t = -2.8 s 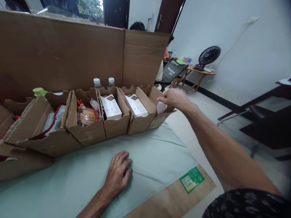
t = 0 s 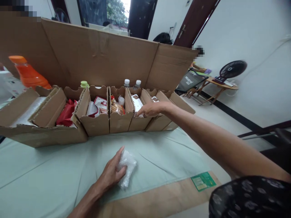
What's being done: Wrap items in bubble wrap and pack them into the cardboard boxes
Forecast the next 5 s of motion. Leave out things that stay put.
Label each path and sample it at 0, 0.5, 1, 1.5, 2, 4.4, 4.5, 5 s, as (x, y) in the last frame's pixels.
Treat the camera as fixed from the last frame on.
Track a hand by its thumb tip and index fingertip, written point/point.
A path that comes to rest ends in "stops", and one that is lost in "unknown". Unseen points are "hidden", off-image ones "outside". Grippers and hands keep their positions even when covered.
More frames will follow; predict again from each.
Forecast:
bunch of bubble wrap pieces: (127, 167) (127, 169) (111, 168) (110, 165) (101, 170) (72, 176) (71, 177) outside
bubble wrap piece: (30, 112) (30, 112) (30, 112) (30, 112) (30, 112) (35, 110) (27, 102) outside
left hand: (123, 167)/(124, 146) (124, 167)/(127, 162) (107, 168)/(106, 145) (105, 167)/(108, 156) (96, 177)/(94, 148) (66, 184)/(66, 161) (66, 183)/(63, 161) outside
right hand: (147, 113)/(137, 116) (150, 99)/(150, 104) (129, 100)/(127, 100) (123, 89)/(124, 89) (92, 103)/(88, 98) (37, 111)/(35, 110) (29, 99)/(33, 101) outside

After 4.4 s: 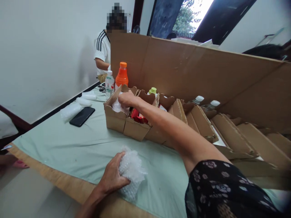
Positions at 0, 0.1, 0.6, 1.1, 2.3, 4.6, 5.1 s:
bunch of bubble wrap pieces: (132, 173) (132, 173) (56, 181) (82, 131) (85, 128) hidden (86, 126)
bubble wrap piece: (118, 104) (118, 98) (77, 116) (96, 116) hidden hidden hidden
left hand: (127, 177)/(128, 155) (128, 175)/(127, 154) (59, 180)/(49, 167) (83, 133)/(71, 118) (79, 137)/(77, 117) (200, 202)/(197, 173) (198, 214)/(198, 189)
right hand: (122, 106)/(120, 105) (124, 97)/(123, 98) (78, 127)/(82, 124) (117, 159)/(115, 156) (118, 158)/(114, 158) outside outside/(248, 212)

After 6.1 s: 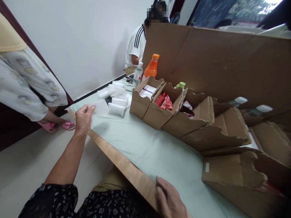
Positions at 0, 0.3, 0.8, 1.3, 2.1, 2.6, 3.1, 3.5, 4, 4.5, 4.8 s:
clear bubble wrap sheet: (100, 108) (142, 160) (166, 187) (166, 176) (168, 178) (160, 177) (168, 181) (167, 175) (165, 173) (167, 173) (168, 172)
left hand: (98, 108)/(100, 108) (142, 151)/(144, 150) (162, 182)/(167, 176) (164, 183)/(173, 167) (153, 173)/(157, 162) (150, 155)/(152, 157) (167, 167)/(178, 166) (163, 198)/(171, 199) (158, 180)/(165, 173) (161, 191)/(166, 182) (158, 178)/(163, 177)
right hand: (158, 188)/(155, 179) (148, 174)/(150, 160) (203, 205)/(194, 196) (175, 185)/(182, 170) (193, 205)/(194, 193) (188, 191)/(184, 188) (179, 210)/(193, 194) (183, 214)/(173, 201) (174, 194)/(172, 182) (172, 202)/(166, 194) (180, 196)/(176, 186)

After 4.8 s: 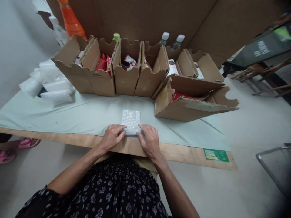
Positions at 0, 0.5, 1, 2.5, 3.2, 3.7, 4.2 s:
clear bubble wrap sheet: (131, 122) (130, 121) (130, 119) (268, 89) (181, 103) (200, 100) hidden
cardboard box with red snack packets: (193, 101) (193, 101) (193, 101) (200, 102) (201, 101) (205, 97) (192, 104)
left hand: (124, 131)/(127, 128) (123, 128)/(128, 124) (124, 122)/(126, 120) (183, 111)/(191, 113) (179, 114)/(188, 115) (175, 108)/(187, 91) (180, 109)/(170, 97)
right hand: (138, 132)/(136, 128) (137, 131)/(132, 126) (135, 122)/(131, 117) outside/(286, 85) (185, 101)/(179, 103) (223, 88)/(217, 85) (215, 111)/(206, 107)

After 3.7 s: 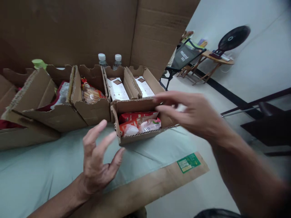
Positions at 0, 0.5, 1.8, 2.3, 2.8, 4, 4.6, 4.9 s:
cardboard box with red snack packets: (145, 122) (143, 123) (123, 163) (171, 143) (169, 150) (163, 96) stops
cardboard box with white carton: (145, 85) (145, 85) (145, 85) (145, 85) (145, 85) (145, 85) (148, 98) (180, 158)
left hand: (119, 145)/(116, 130) (128, 140)/(121, 120) unknown
right hand: (156, 111)/(151, 107) (162, 129)/(157, 120) (183, 210)/(171, 160) (189, 162)/(187, 150) unknown

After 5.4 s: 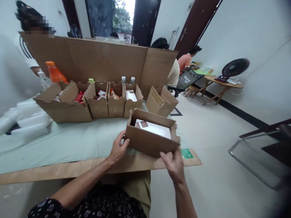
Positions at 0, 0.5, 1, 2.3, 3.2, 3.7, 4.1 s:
clear bubble wrap sheet: hidden hidden hidden (89, 152) (107, 164) (109, 168) (113, 152)
cardboard box with white carton: (152, 134) (121, 118) (116, 116) stops
left hand: (128, 139)/(128, 130) (102, 137)/(103, 127) (19, 132)/(9, 130) (64, 153)/(70, 142) (98, 155)/(97, 154) (108, 154)/(109, 153) (98, 141)/(97, 137)
right hand: (160, 151)/(167, 139) (131, 133)/(132, 126) (128, 136)/(130, 130) (94, 150)/(97, 150) (114, 145)/(115, 142) (105, 162)/(107, 152) (127, 146)/(128, 143)

